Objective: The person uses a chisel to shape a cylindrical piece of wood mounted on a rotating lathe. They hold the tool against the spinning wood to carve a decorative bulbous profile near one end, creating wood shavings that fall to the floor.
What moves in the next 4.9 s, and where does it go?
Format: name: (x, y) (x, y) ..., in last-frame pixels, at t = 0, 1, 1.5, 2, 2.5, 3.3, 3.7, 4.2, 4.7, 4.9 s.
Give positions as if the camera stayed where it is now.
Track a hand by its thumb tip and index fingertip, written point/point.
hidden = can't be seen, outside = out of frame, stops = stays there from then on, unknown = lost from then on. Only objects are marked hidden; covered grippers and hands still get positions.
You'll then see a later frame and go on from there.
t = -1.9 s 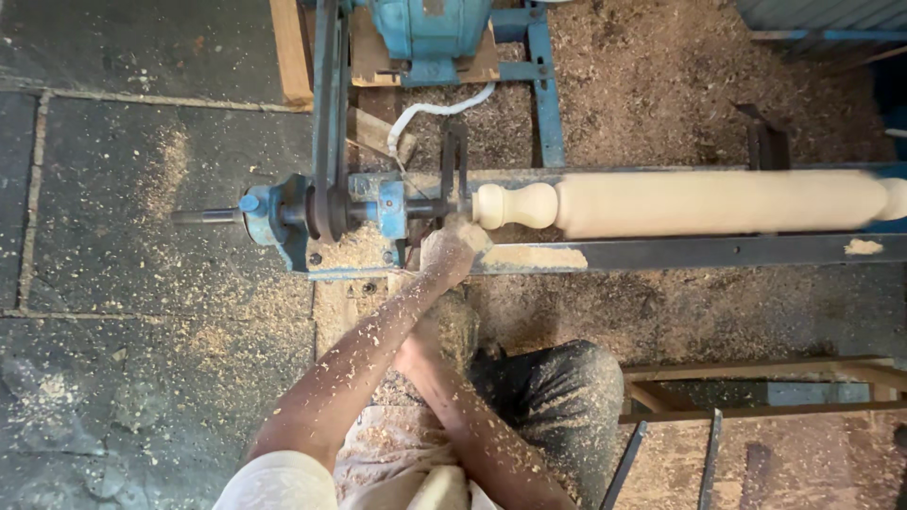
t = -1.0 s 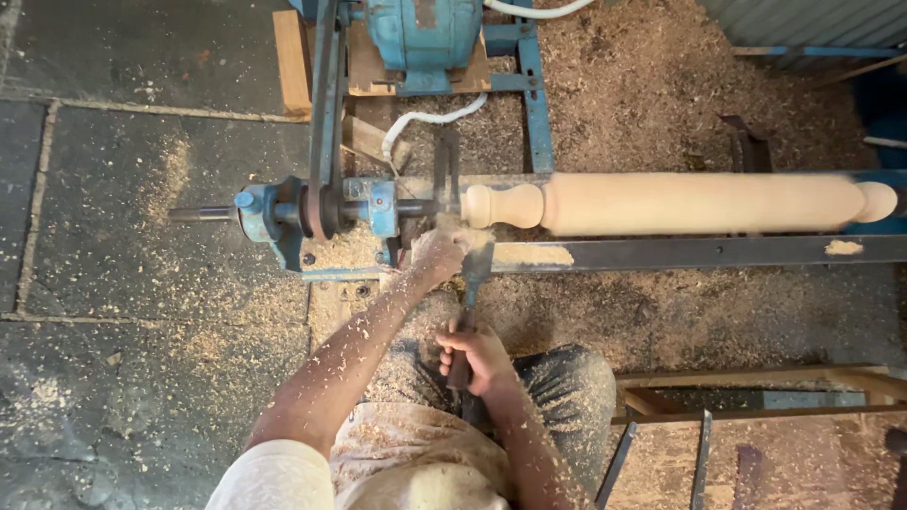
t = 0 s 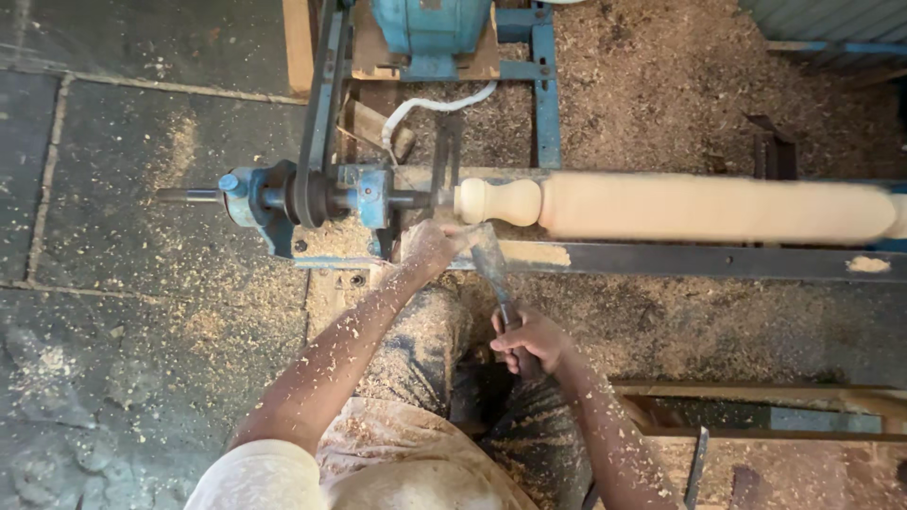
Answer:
left hand: (472, 238)/(470, 245) (477, 291)/(501, 263) (479, 280)/(501, 253) (477, 274)/(501, 248) (479, 275)/(500, 246) (474, 277)/(501, 254) (465, 289)/(499, 268) (463, 285)/(496, 262) stops
right hand: (494, 346)/(500, 330) (515, 344)/(515, 329) (505, 337)/(508, 316) (495, 333)/(501, 313) (497, 331)/(502, 311) (497, 336)/(494, 331) (522, 346)/(542, 325) (532, 332)/(536, 303) stops

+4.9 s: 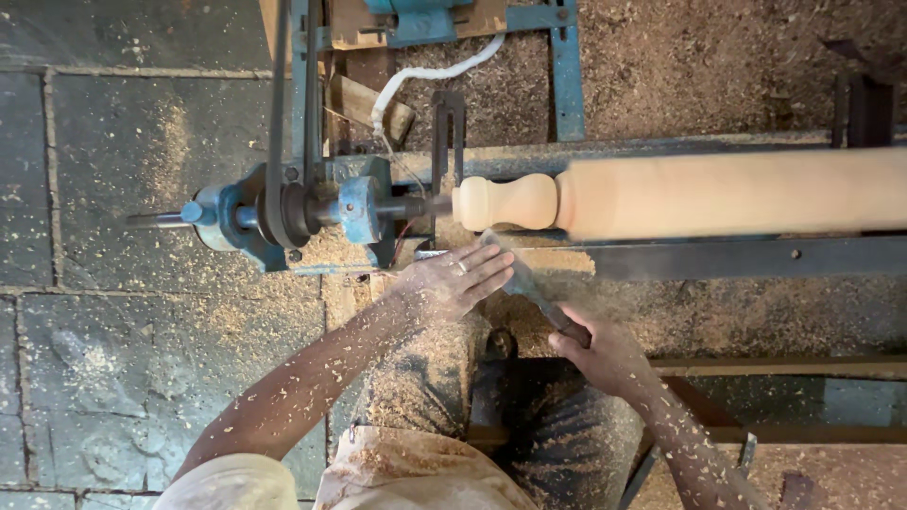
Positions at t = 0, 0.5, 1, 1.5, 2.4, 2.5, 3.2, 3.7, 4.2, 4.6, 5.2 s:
wide flat chisel with dark handle: (536, 295) (533, 302) (525, 309) (514, 318) (491, 320) (512, 317) (535, 300) (531, 298) (532, 307) (524, 312) (511, 319)
left hand: (469, 295)/(510, 266) (482, 299)/(505, 267) (494, 305)/(504, 266) (495, 301)/(498, 264) (494, 301)/(500, 255) (491, 312)/(507, 262) (481, 312)/(506, 271) (482, 307)/(505, 268) (486, 308)/(505, 268) stops
right hand: (554, 341)/(563, 305) (549, 350)/(564, 314) (535, 359)/(556, 326) (510, 363)/(534, 328) (476, 368)/(511, 336) (509, 367)/(534, 330) (551, 344)/(559, 308) (548, 343)/(557, 305) (543, 349)/(558, 315) (531, 359)/(546, 322) (509, 363)/(532, 330)

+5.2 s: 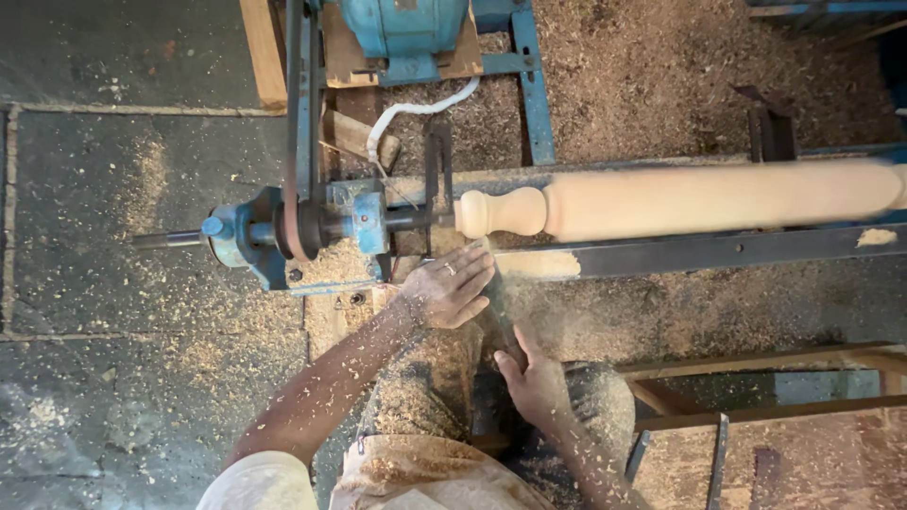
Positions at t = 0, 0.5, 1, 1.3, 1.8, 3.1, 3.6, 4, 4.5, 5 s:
wide flat chisel with dark handle: (500, 313) (485, 314) (471, 321) (461, 319) (446, 321) (439, 308) (442, 305) (444, 306) (466, 307) (655, 414)
left hand: (483, 301)/(486, 266) (480, 296)/(481, 265) (478, 288)/(475, 261) (477, 285)/(475, 258) (474, 280)/(474, 252) (443, 239)/(441, 237) (448, 237)/(444, 235) (448, 235)/(443, 233) (441, 255)/(415, 229) (545, 331)/(552, 292)
right hand: (501, 354)/(518, 324) (479, 358)/(501, 330) (455, 357)/(483, 328) (442, 355)/(471, 328) (424, 352)/(453, 326) (418, 347)/(439, 316) (421, 347)/(443, 310) (422, 346)/(434, 329) (463, 347)/(483, 312) (622, 455)/(648, 439)

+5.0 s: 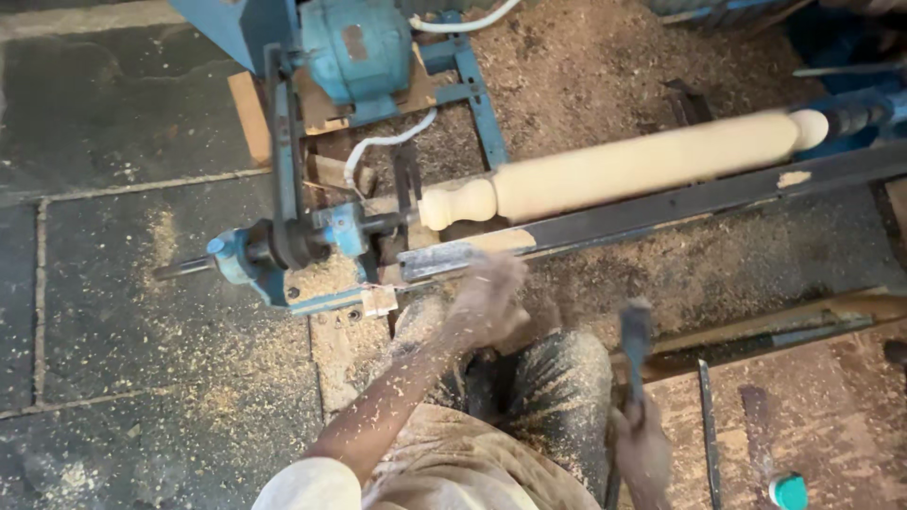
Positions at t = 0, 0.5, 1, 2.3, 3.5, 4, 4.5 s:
wide flat chisel with dark handle: (635, 368) (623, 358) (519, 278) (514, 279) (490, 293) (473, 297) (459, 302)
left hand: (511, 299)/(510, 263) (432, 201)/(412, 169) (468, 291)/(486, 260) (469, 286)/(483, 256) (478, 276)/(473, 247) (476, 270)/(468, 246) (472, 263)/(465, 244)
right hand: (613, 412)/(635, 394) (611, 402)/(627, 377) (537, 315)/(541, 291) (531, 321)/(538, 292) (482, 339)/(502, 306) (458, 340)/(486, 311) (438, 337)/(472, 311)

